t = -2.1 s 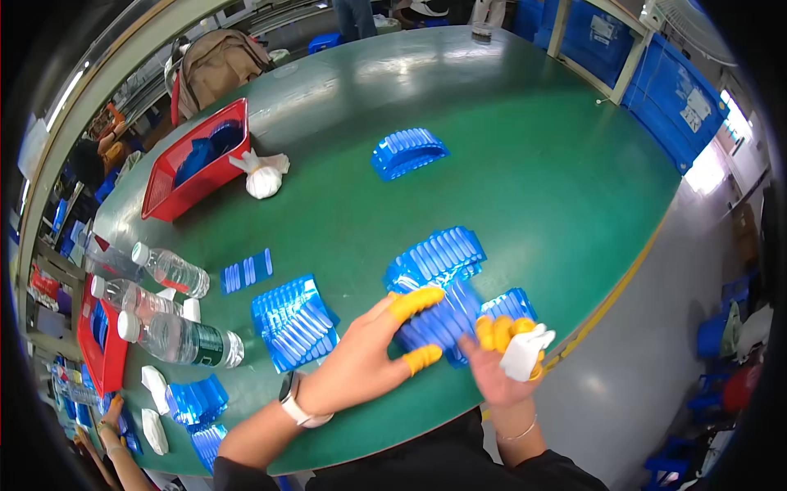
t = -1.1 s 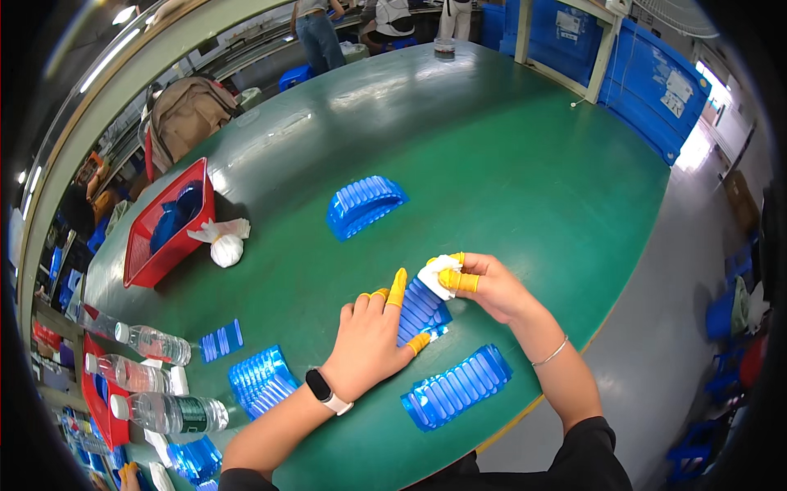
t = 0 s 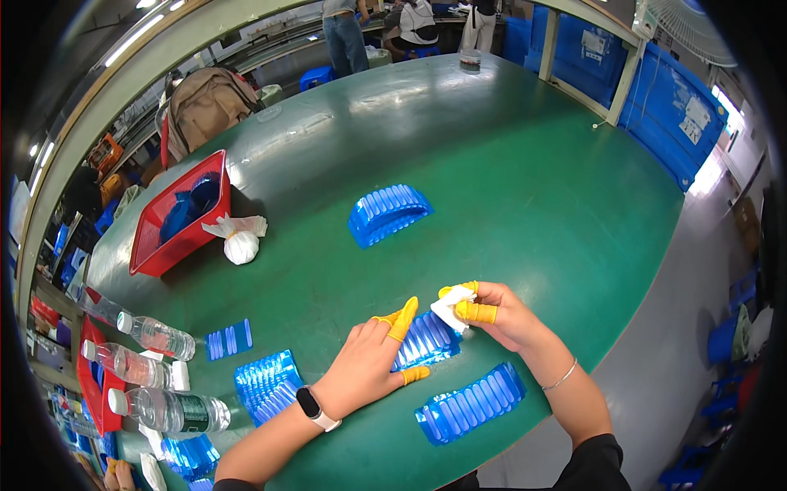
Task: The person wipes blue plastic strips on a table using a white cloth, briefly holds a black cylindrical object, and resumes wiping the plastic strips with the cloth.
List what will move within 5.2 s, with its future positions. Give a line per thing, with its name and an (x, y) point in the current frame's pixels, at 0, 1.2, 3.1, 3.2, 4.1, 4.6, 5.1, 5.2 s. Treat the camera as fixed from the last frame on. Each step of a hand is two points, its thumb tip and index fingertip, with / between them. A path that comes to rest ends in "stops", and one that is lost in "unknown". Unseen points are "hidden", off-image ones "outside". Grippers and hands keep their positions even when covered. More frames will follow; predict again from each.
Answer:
white cloth: (453, 307) (471, 372) (379, 477) (381, 468) (372, 458) (405, 451) (364, 463) (361, 478)
blue plastic strip sheet: (424, 339) (405, 340) stops
blue plastic strip sheet: hidden (277, 422) (332, 463) (333, 463) (337, 463) (342, 465) (337, 463) (337, 460)
left hand: (423, 381)/(409, 305) (344, 465)/(313, 431) outside/(370, 487) outside/(373, 488) outside/(377, 485) stops
right hand: (457, 308)/(441, 295) (463, 387)/(463, 350) (399, 467)/(375, 457) (399, 466)/(375, 455) (387, 466)/(364, 456) (418, 463)/(393, 453) (379, 471)/(354, 461) (376, 472)/(351, 464)

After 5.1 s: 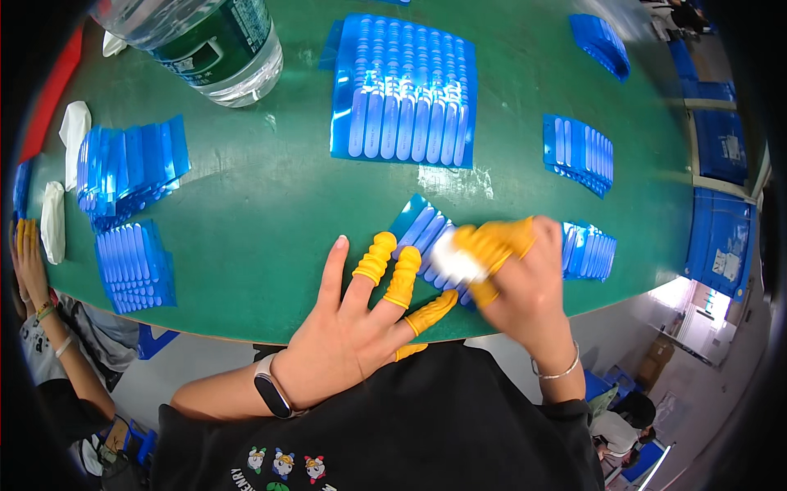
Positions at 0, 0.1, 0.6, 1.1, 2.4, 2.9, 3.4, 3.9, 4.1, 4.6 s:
white cloth: (456, 259) (436, 283) (432, 249) (548, 299) (549, 305) (612, 159) (519, 253) (428, 208) (442, 220) (426, 266)
blue plastic strip sheet: (435, 245) (433, 240) (426, 239) (432, 273) (459, 310) (569, 151) (581, 151) stops
blue plastic strip sheet: (402, 129) (402, 129) (402, 129) (402, 129) (402, 129) (402, 141) (424, 244) (416, 251) (417, 248) (406, 258)
blue plastic strip sheet: hidden hidden hidden hidden hidden hidden (433, 211) (422, 204) (429, 199) (447, 200)
left hand: (414, 339)/(439, 299) (412, 340)/(439, 303) (411, 339)/(442, 300) (420, 354)/(430, 290) (438, 354)/(445, 263) (434, 254)/(421, 160) (432, 351)/(438, 286) (418, 343)/(401, 306) (420, 348)/(425, 294) (405, 356)/(415, 308)
right hand: (462, 279)/(456, 252) (456, 280)/(447, 254) (450, 251)/(448, 223) (525, 311)/(535, 268) (555, 317)/(532, 275) (608, 166)/(611, 149) (514, 266)/(523, 236) (431, 246)/(425, 224) (441, 247)/(436, 221) (442, 265)/(428, 243)

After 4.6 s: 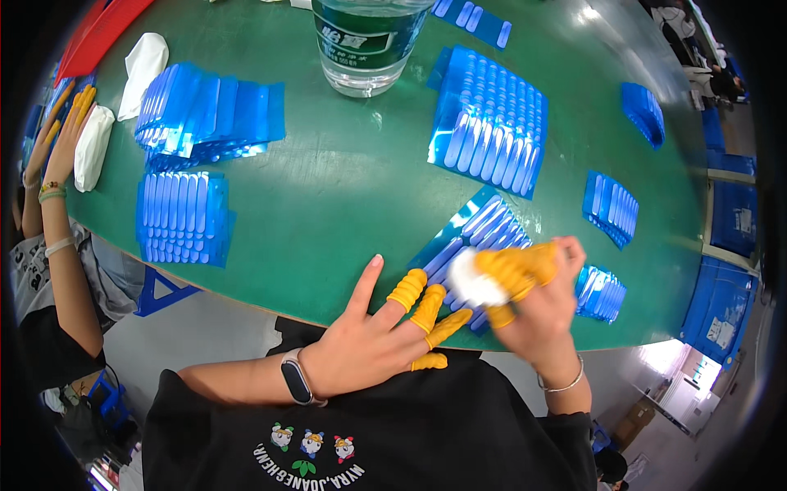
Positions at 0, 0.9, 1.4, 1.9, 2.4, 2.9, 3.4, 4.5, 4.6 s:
white cloth: (475, 280) (434, 262) (465, 274) (463, 281) (473, 249) (488, 316) (526, 286) (459, 288) (482, 250)
blue plastic strip sheet: (457, 270) (451, 272) (447, 273) (440, 265) (448, 273) (449, 272) (446, 271) (416, 306) (416, 306)
blue plastic strip sheet: (497, 227) (508, 219) (508, 219) (508, 219) (508, 219) (508, 219) (508, 219) (482, 266) (476, 278)
left hand: (429, 361)/(450, 317) (430, 353)/(438, 317) (438, 349)/(452, 312) (436, 350)/(447, 311) (438, 348)/(449, 310) (436, 346)/(449, 305) (434, 359)/(447, 309) (442, 348)/(451, 323) (453, 341)/(460, 317)
right hand: (486, 282)/(483, 260) (462, 271)/(455, 247) (479, 288)/(473, 265) (481, 288)/(480, 265) (492, 267)/(477, 250) (501, 334)/(491, 320) (515, 295)/(523, 270) (492, 282)/(484, 260) (497, 265)/(494, 237)

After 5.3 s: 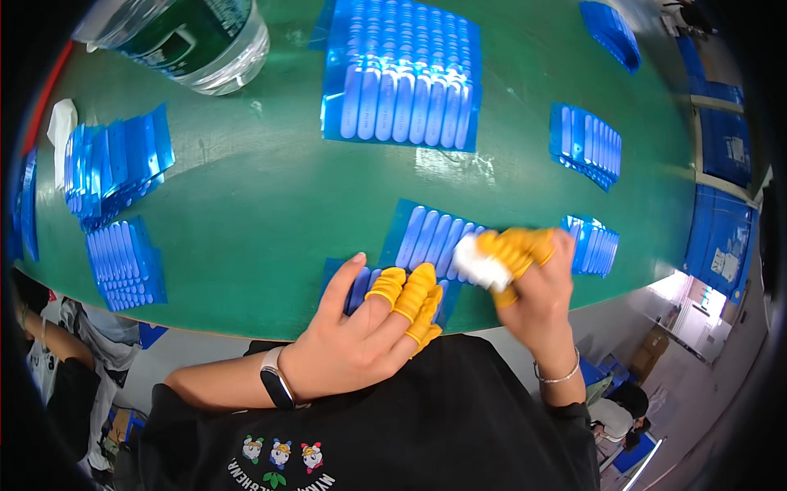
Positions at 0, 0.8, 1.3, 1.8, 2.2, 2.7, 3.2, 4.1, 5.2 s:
white cloth: (480, 264) (526, 247) (509, 278) (510, 293) (518, 304) (508, 333) (525, 295) (627, 169) (457, 241)
blue plastic strip sheet: (381, 291) (381, 291) (355, 309) (395, 240) (420, 221) (407, 244) (463, 256) (588, 136) (598, 141)
blue plastic strip sheet: (440, 243) (436, 243) (418, 210) (418, 210) (426, 217) (408, 234) (455, 241) (580, 141) hidden
blue plastic strip sheet: (401, 109) (401, 109) (401, 109) (401, 109) (401, 109) (401, 109) (401, 109) (399, 118) (447, 249)
left hand: (418, 329)/(420, 299) (413, 324)/(421, 288) (374, 355)/(400, 321) (410, 305)/(463, 238) (426, 271)/(487, 197) (427, 289)/(474, 207) (462, 305)/(520, 195) (386, 216)/(412, 148) (433, 350)/(436, 299)
right hand: (498, 270)/(490, 242) (521, 263)/(533, 238) (506, 283)/(521, 258) (499, 299)/(521, 274) (505, 302)/(531, 279) (494, 338)/(511, 304) (526, 301)/(530, 267) (627, 173)/(626, 160) (459, 255)/(477, 221)

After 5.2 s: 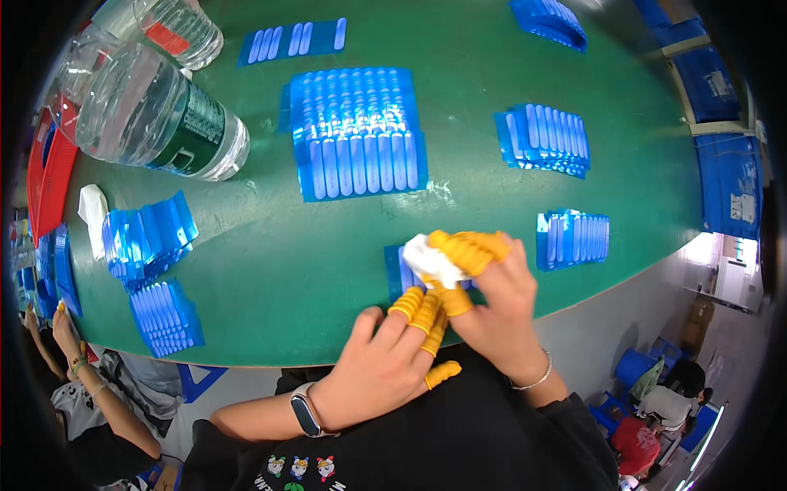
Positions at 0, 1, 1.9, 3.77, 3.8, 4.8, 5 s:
white cloth: (430, 260) (475, 244) (459, 264) (435, 270) (456, 235) (470, 310) (488, 305)
blue plastic strip sheet: (433, 270) (436, 271) (442, 255) (442, 250) (437, 248) (429, 271) (431, 271)
left hand: (440, 363)/(431, 316) (405, 345)/(406, 308) (407, 347)/(411, 309) (414, 347)/(419, 313) (414, 347)/(418, 313) (396, 344)/(402, 321) (396, 343)/(402, 321)
right hand: (439, 272)/(440, 239) (467, 267)/(471, 246) (470, 274)/(461, 257) (477, 249)/(476, 240) (485, 237)/(487, 229) (460, 328)/(456, 284) (489, 329)/(472, 279)

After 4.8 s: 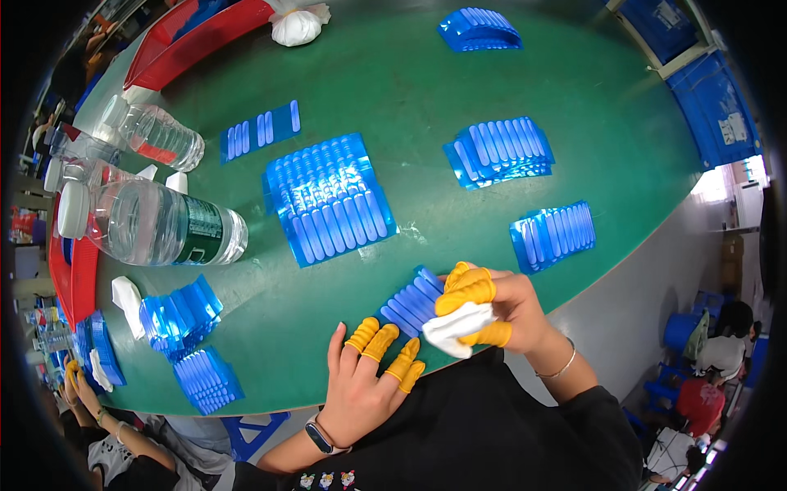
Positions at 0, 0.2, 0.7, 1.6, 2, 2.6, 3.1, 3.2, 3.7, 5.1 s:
white cloth: (456, 328) (468, 320) (468, 263) (484, 217) (418, 278) (394, 316) (429, 320) (466, 252) (477, 263) (400, 330)
left hand: (411, 371)/(410, 350) (410, 370)/(410, 350) (416, 372)/(414, 343) (414, 366)/(393, 325) (415, 387)/(391, 335) (423, 386)/(411, 340) (423, 383)/(413, 338) (423, 383)/(413, 337) (421, 382)/(413, 338) (406, 378)/(392, 344)
right hand: (452, 345)/(438, 309) (475, 341)/(449, 301) (474, 278)/(462, 245) (481, 231)/(480, 199) (423, 305)/(426, 290) (415, 304)/(409, 291) (457, 308)/(450, 292) (470, 288)/(467, 271) (482, 285)/(475, 269) (430, 304)/(412, 293)

